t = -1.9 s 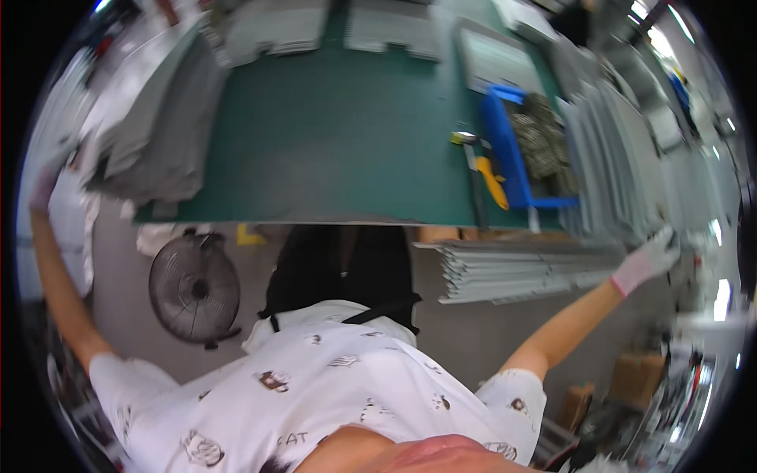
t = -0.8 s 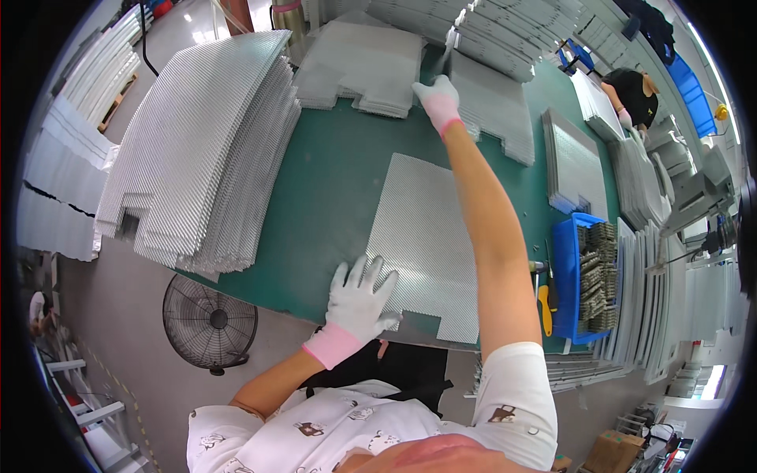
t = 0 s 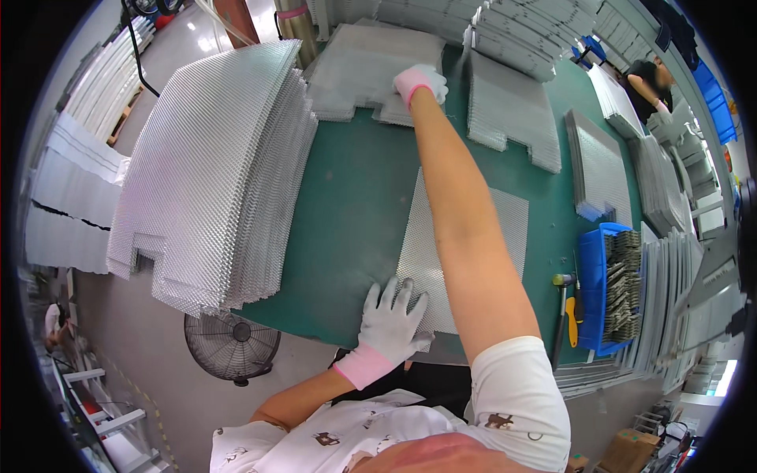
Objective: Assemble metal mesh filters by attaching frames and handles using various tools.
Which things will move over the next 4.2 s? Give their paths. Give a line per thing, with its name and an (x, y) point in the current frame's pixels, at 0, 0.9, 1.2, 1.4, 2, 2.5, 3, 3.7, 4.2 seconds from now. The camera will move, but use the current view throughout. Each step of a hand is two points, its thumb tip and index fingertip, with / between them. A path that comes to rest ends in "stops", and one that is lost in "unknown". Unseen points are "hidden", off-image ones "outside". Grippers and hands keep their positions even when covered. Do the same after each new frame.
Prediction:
notched metal mesh sheet: (378, 69) (438, 96) (474, 272) (470, 288) (465, 270) (463, 261) stops
notched metal mesh sheet: (511, 106) (511, 106) (511, 106) (511, 106) (511, 106) (511, 106) (511, 106) (507, 109) (543, 97)
left hand: (427, 339)/(424, 295) (430, 336)/(395, 279) (397, 255)/(381, 226) (415, 287)/(390, 248) (407, 294)/(389, 258) (407, 290)/(418, 246) (416, 298)/(426, 285) (415, 298)/(423, 284) (420, 294)/(423, 281)
right hand: (395, 89)/(428, 80) (519, 106)/(515, 94) (542, 269)/(539, 255) (520, 299)/(528, 286) (504, 301)/(515, 288) (505, 301)/(520, 280) (530, 149)/(539, 144) (526, 142)/(536, 136) (580, 93)/(578, 85)

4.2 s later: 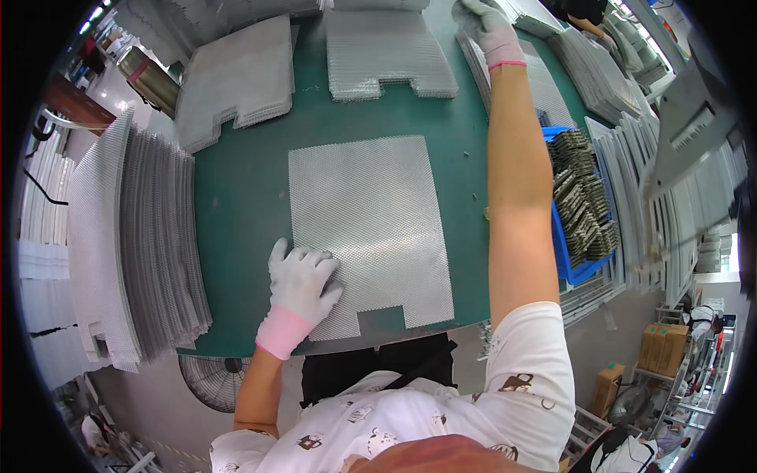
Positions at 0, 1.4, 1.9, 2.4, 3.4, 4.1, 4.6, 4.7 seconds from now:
notched metal mesh sheet: (408, 24) (371, 233) (374, 226) (368, 227) (368, 227) hidden hidden hidden
notched metal mesh sheet: (237, 77) hidden hidden (233, 81) (390, 241) (371, 245) (367, 234) (366, 233)
left hand: (336, 282)/(333, 268) (320, 275)/(295, 249) (318, 272)/(295, 228) (331, 279)/(340, 269) (276, 277)/(243, 234) (316, 283)/(296, 253) (315, 281)/(293, 255) (320, 280)/(293, 248)
right hand: (453, 2)/outside (443, 270)/(452, 242) (441, 274)/(446, 242) (282, 79)/(309, 66) (490, 271)/(487, 240) (449, 283)/(455, 264) (443, 284)/(451, 258) (439, 284)/(441, 257)

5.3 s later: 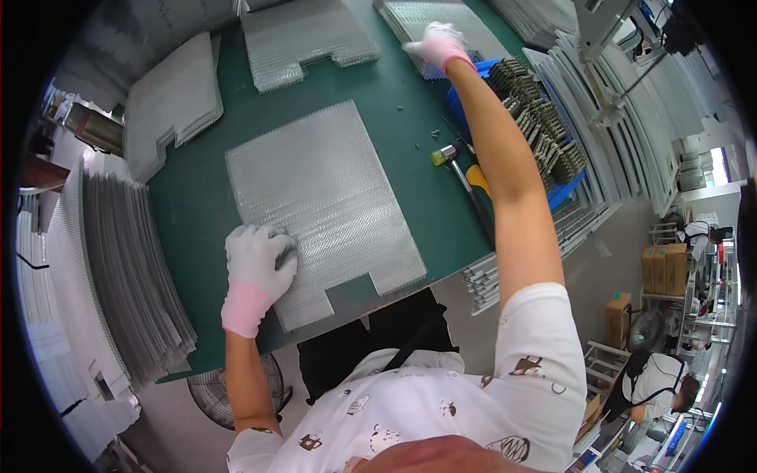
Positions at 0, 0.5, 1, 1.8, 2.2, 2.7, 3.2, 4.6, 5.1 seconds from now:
notched metal mesh sheet: (444, 26) (432, 24) outside (325, 232) (328, 222) (320, 218) (325, 216) (355, 283) (348, 255)
olive plastic handle: hidden hidden hidden hidden hidden hidden hidden (441, 317) (408, 318)
left hand: (288, 256)/(290, 249) (293, 250)/(290, 249) (291, 238)/(284, 237) (277, 261)/(243, 240) (290, 259)/(248, 235) (290, 264)/(248, 242) (310, 259)/(284, 220) (378, 377)/(367, 361) (358, 329)/(364, 318)
right hand: (406, 46)/(433, 32) (425, 10)/(451, 14) outside (420, 211)/(421, 191) (416, 218)/(419, 203) (409, 226)/(411, 211) (361, 307)/(335, 259) (485, 308)/(462, 308) (413, 324)/(412, 308)

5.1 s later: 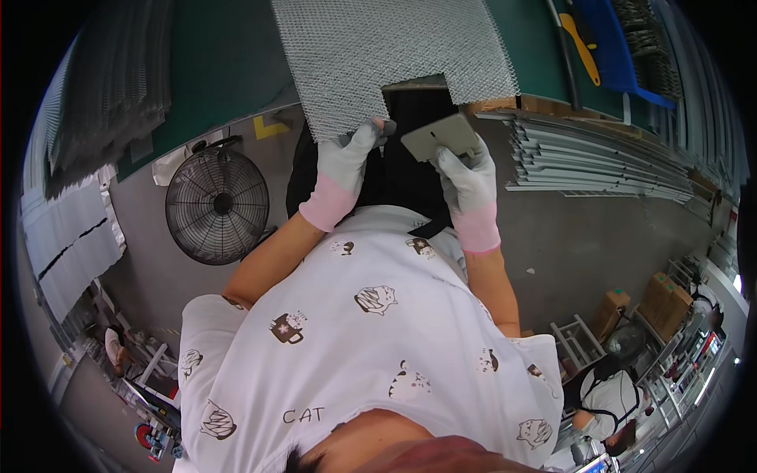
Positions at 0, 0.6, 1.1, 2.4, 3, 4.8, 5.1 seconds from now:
notched metal mesh sheet: (390, 35) (388, 37) (389, 37) (391, 22) (395, 64) outside outside
olive plastic handle: (439, 138) (423, 130) (419, 125) (437, 103) (429, 136) outside outside
aluminium frame strip: hidden hidden hidden hidden hidden (461, 150) outside
left hand: (370, 124)/(381, 125) (369, 124)/(372, 122) (373, 136)/(380, 133) (434, 85)/(445, 76) (412, 89)/(429, 38) (53, 247)/(52, 245) unknown
right hand: (443, 147)/(448, 129) (429, 132)/(423, 128) (424, 127)/(419, 123) (422, 109)/(415, 108) (436, 134)/(423, 137) (662, 190)/(662, 176) unknown

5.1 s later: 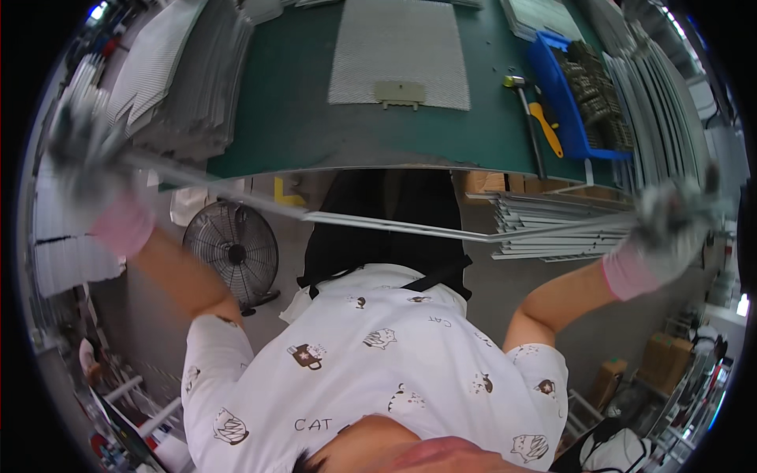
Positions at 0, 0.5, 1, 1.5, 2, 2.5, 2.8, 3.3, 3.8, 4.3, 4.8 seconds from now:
notched metal mesh sheet: (399, 50) (399, 50) (399, 50) (407, 58) (404, 58) (402, 61) (399, 60) (397, 63) (390, 56) (394, 62) (392, 67)
olive plastic handle: (400, 92) (400, 92) (400, 92) (414, 103) (407, 103) (405, 106) (402, 104) (402, 105) (392, 96) (398, 103) (399, 109)
aluminium frame strip: (396, 226) (380, 291) (392, 277) (391, 281) (389, 281) (391, 280) (391, 279) (392, 280) (400, 284) (400, 293) (396, 297)
left hand: (61, 169)/(68, 125) (314, 87)/(321, 84) (323, 101)/(329, 99) (320, 99)/(329, 103) (319, 100)/(326, 107) (324, 109)/(329, 111) (321, 112)/(325, 114) (330, 114)/(330, 116) (319, 100)/(324, 101) (323, 105)/(328, 103) (331, 98)/(335, 99)
right hand: (696, 200)/(692, 150) (506, 62)/(499, 66) (467, 106)/(475, 105) (483, 112)/(488, 107) (477, 112)/(485, 107) (474, 112)/(481, 108) (471, 112)/(479, 106) (467, 112)/(474, 107) (472, 85)/(468, 95) (468, 94)/(463, 105) (462, 105)/(455, 98)

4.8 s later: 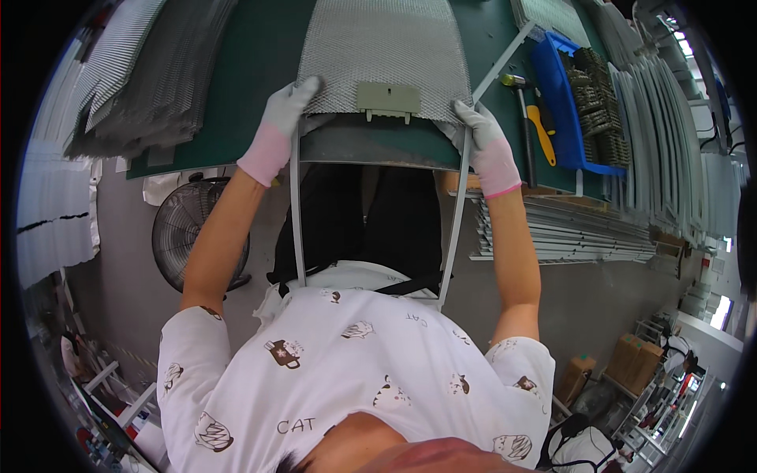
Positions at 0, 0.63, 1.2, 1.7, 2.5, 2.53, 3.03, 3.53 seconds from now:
notched metal mesh sheet: (384, 50) (375, 65) outside outside outside outside outside outside
olive plastic handle: (388, 98) (375, 131) outside outside (433, 6) (435, 8) (417, 25) (427, 22)
aluminium frame strip: (370, 298) (371, 299) (419, 116) (419, 99) (415, 108) (417, 107) (402, 109) (416, 113)
left hand: (312, 80)/(317, 80) (299, 109)/(303, 111) outside outside outside outside outside unknown
right hand: (456, 99)/(450, 89) (446, 114)/(439, 100) outside (593, 11)/(594, 8) (611, 6)/(604, 26) (609, 15)/(607, 37) (578, 21)/(578, 36) (620, 6)/outside

